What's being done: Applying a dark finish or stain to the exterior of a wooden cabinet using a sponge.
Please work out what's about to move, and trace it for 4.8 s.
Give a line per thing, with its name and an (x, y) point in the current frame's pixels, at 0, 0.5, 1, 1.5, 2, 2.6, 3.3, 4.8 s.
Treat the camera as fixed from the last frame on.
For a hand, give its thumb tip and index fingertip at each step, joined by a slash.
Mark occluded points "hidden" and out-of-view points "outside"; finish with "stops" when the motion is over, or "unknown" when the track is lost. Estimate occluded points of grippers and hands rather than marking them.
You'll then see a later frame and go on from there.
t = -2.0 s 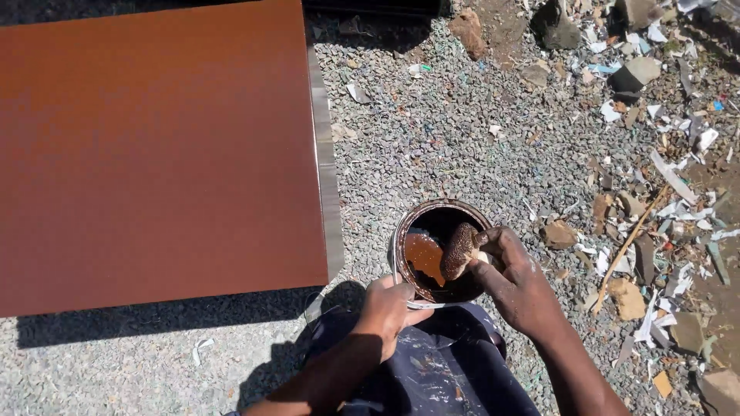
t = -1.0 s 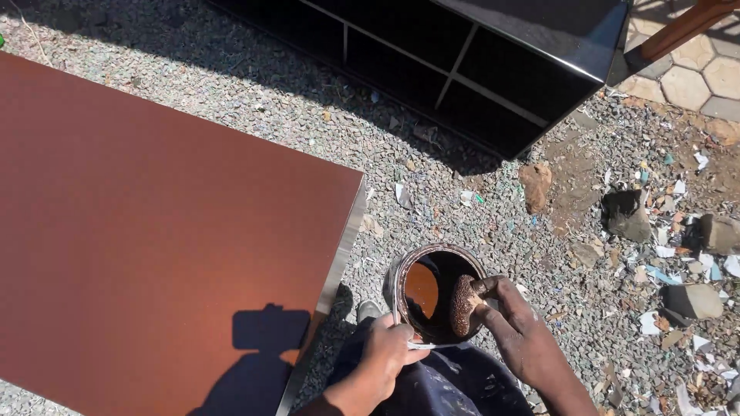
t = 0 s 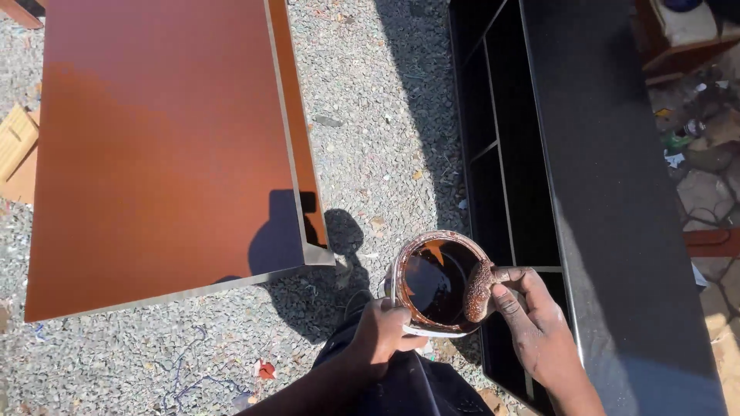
can of dark stain: (441, 284) (450, 172) (444, 61) outside outside outside outside outside
stain-soaked sponge: (479, 290) (495, 178) (476, 11) outside outside outside outside outside
left hand: (420, 322)/(408, 323) (437, 200)/(442, 196) (423, 97)/(416, 92) outside outside outside outside outside
right hand: (497, 287)/(488, 289) (510, 167)/(502, 172) outside/(479, 12) outside outside outside outside outside

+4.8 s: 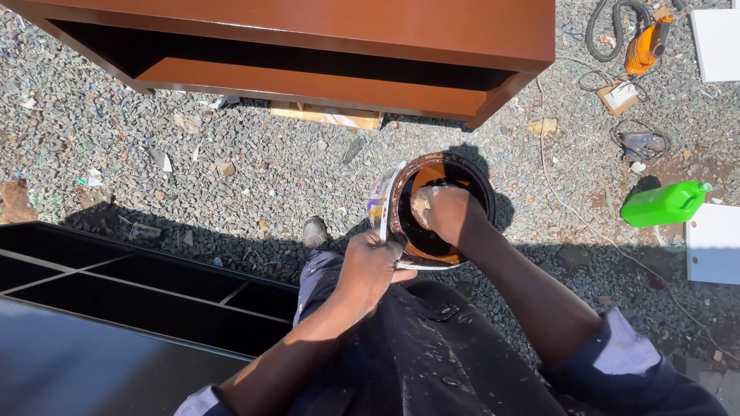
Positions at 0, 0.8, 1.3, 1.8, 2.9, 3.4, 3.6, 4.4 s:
can of dark stain: (434, 211) (444, 209) (448, 204) (459, 197) (476, 202) (483, 200) (481, 202) (480, 209)
stain-soaked sponge: (421, 208) (444, 223) (449, 223) (450, 226) (485, 211) (479, 223) (487, 215) (489, 222)
left hand: (394, 248)/(401, 238) (408, 239)/(414, 229) (413, 238)/(421, 231) (421, 229)/(431, 221) (435, 228)/(440, 226) (443, 226)/(449, 224) (437, 228)/(444, 226) (438, 234)/(447, 230)
right hand: (428, 212)/(428, 204) (474, 219)/(462, 206) (460, 204)/(458, 202) (464, 215)/(463, 205) (507, 223)/(501, 209) (506, 233)/(499, 211) (513, 223)/(502, 203) (505, 232)/(506, 217)

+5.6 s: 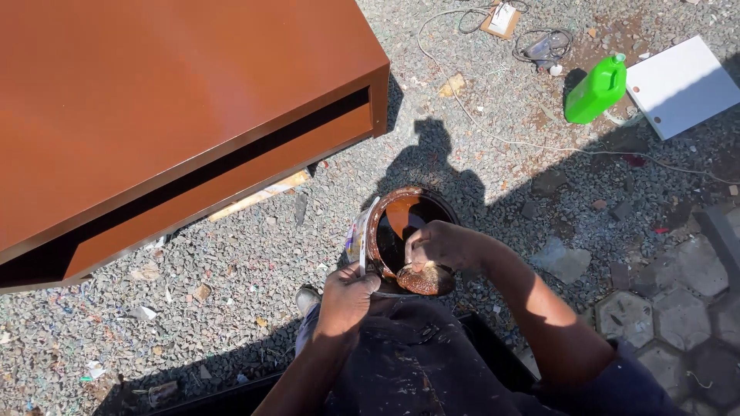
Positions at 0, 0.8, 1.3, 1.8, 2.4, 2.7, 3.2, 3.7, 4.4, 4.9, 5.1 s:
can of dark stain: (407, 237) (367, 203) (370, 222) (365, 233) stops
stain-soaked sponge: (423, 277) (375, 189) (364, 222) (350, 199) (333, 112) (345, 104) (338, 120) (281, 149) (261, 144) (98, 231) (32, 269)
left hand: (377, 281)/(374, 288) (337, 194)/(344, 198) (347, 224)/(349, 223) (326, 213)/(326, 220) (292, 206)/(302, 209) (298, 198)/(309, 203) (295, 207)/(306, 209) (264, 216)/(279, 216) (230, 241)/(247, 239) (99, 297)/(119, 290) (23, 327)/(46, 319)
right hand: (421, 254)/(433, 264) (389, 190)/(382, 191) (373, 225)/(372, 218) (360, 195)/(353, 193) (336, 108)/(339, 90) (333, 97)/(332, 86) (316, 124)/(316, 124) (296, 142)/(296, 145) (260, 130)/(249, 123) (106, 202)/(92, 198) (49, 230)/(36, 228)

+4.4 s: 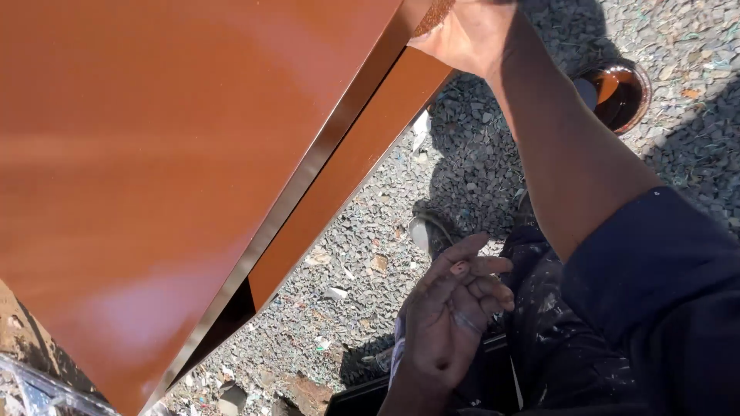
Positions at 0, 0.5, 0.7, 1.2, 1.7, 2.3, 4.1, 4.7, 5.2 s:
stain-soaked sponge: (431, 16) (257, 280) (228, 331) (240, 324) (224, 350) (246, 318) outside outside outside
left hand: (464, 266)/(485, 241) (305, 358)/(319, 339) (256, 394)/(269, 376) (256, 413)/(267, 392) (256, 413)/(268, 394) (282, 387)/(292, 367) unknown
right hand: outside (243, 242)/(226, 242) (214, 289)/(202, 289) (237, 314)/(230, 314) (221, 346)/(222, 340) (245, 301)/(242, 314) outside outside outside

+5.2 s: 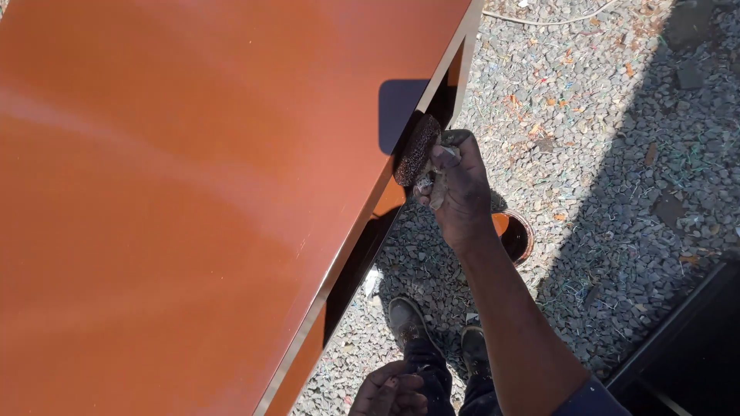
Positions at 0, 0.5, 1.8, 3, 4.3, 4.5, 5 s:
stain-soaked sponge: (417, 150) (293, 388) outside (500, 231) (394, 237) (427, 182) (403, 226)
left hand: (393, 380)/(404, 368) outside outside (453, 308)/(453, 298) (418, 292)/(421, 287) stops
right hand: (434, 149)/(439, 144) (308, 390)/(315, 384) outside (516, 232)/(503, 223) (397, 231)/(383, 227) (439, 177)/(431, 184) (413, 219)/(405, 221)

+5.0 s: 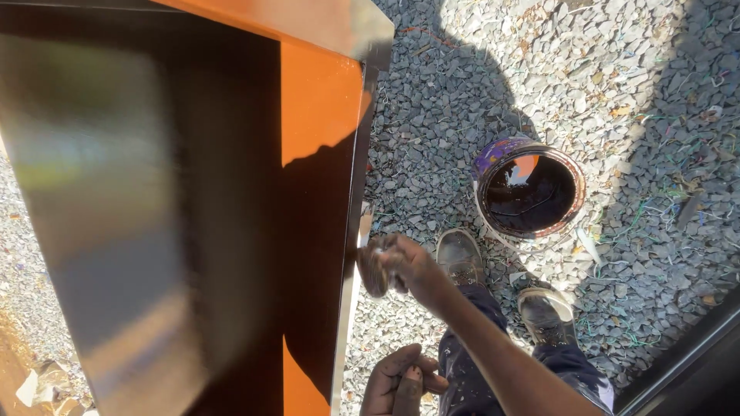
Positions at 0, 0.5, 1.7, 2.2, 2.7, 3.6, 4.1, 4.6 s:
stain-soaked sponge: (372, 270) (373, 238) outside outside outside outside (513, 320) (591, 255)
left hand: (412, 373)/(419, 351) (418, 394)/(424, 370) outside outside outside outside outside outside
right hand: (383, 257)/(375, 257) (354, 205)/(335, 221) outside outside outside outside (539, 327)/(514, 309) (611, 255)/(593, 236)

